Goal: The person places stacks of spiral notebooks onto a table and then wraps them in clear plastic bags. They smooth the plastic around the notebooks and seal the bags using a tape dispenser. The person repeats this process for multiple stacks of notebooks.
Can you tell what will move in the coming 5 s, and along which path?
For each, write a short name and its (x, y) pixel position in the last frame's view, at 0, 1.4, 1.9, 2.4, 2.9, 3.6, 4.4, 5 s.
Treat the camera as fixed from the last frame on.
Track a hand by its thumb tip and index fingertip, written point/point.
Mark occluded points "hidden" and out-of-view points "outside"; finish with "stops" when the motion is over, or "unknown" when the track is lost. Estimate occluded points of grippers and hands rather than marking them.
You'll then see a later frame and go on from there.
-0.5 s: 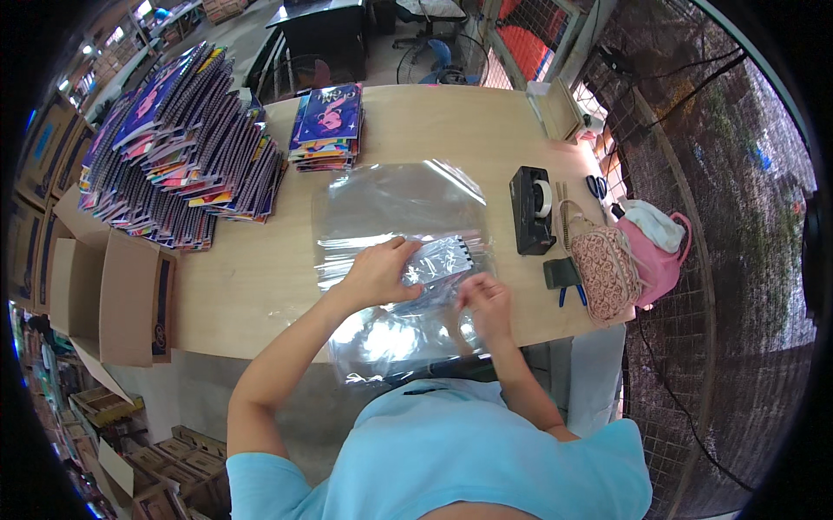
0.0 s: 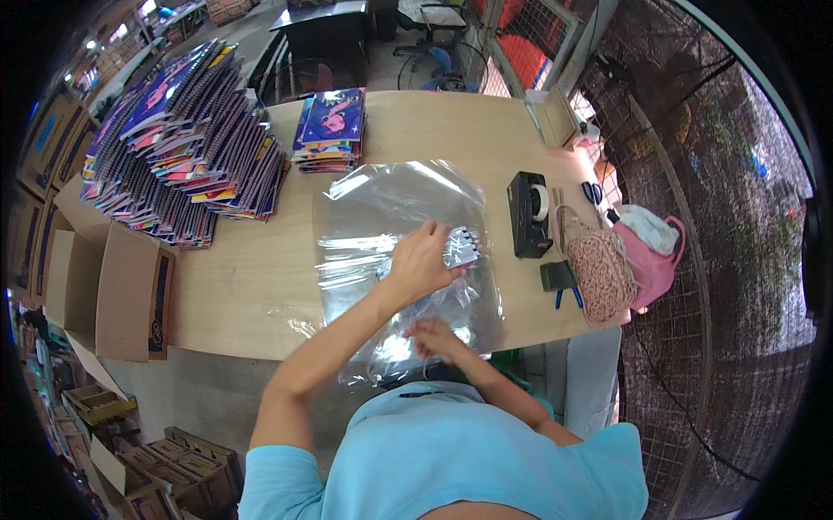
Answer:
stack of spiral notebooks in a clear plastic bag: (429, 260) (427, 275) (414, 284) (416, 285) (420, 288) (430, 286) stops
left hand: (461, 267)/(442, 223) (384, 231)/(386, 210) (391, 317)/(389, 316) (425, 322)/(365, 251) (408, 334)/(404, 291) (380, 343)/(434, 312) (401, 340)/(421, 294) (384, 344)/(417, 298)
right hand: (406, 331)/(405, 335) (439, 306)/(437, 297) (426, 294)/(428, 291) (426, 293)/(432, 277) (495, 309)/(470, 287) (433, 293)/(427, 281) (418, 274)/(434, 204) (545, 232)/(546, 239)

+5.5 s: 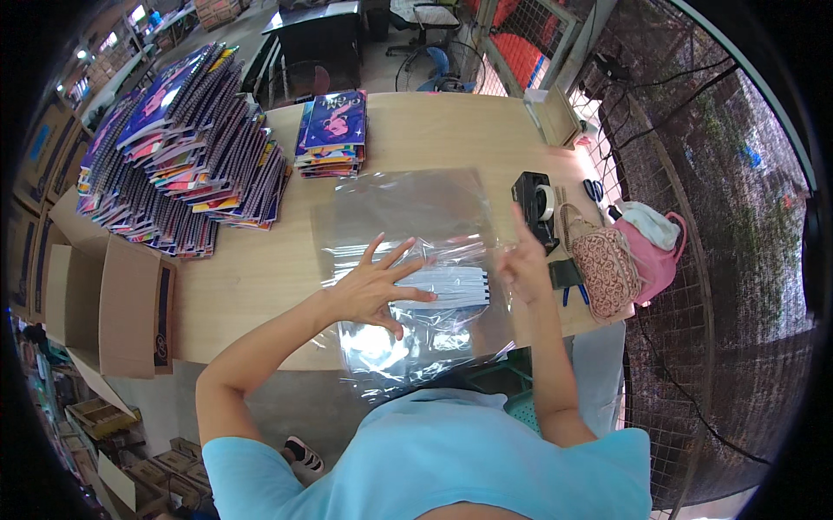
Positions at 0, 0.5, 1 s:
left hand: (395, 344)/(432, 302) (447, 307)/(452, 302) (420, 333)/(420, 267)
right hand: (499, 255)/(509, 213) (458, 281)/(470, 240) (465, 327)/(486, 289)

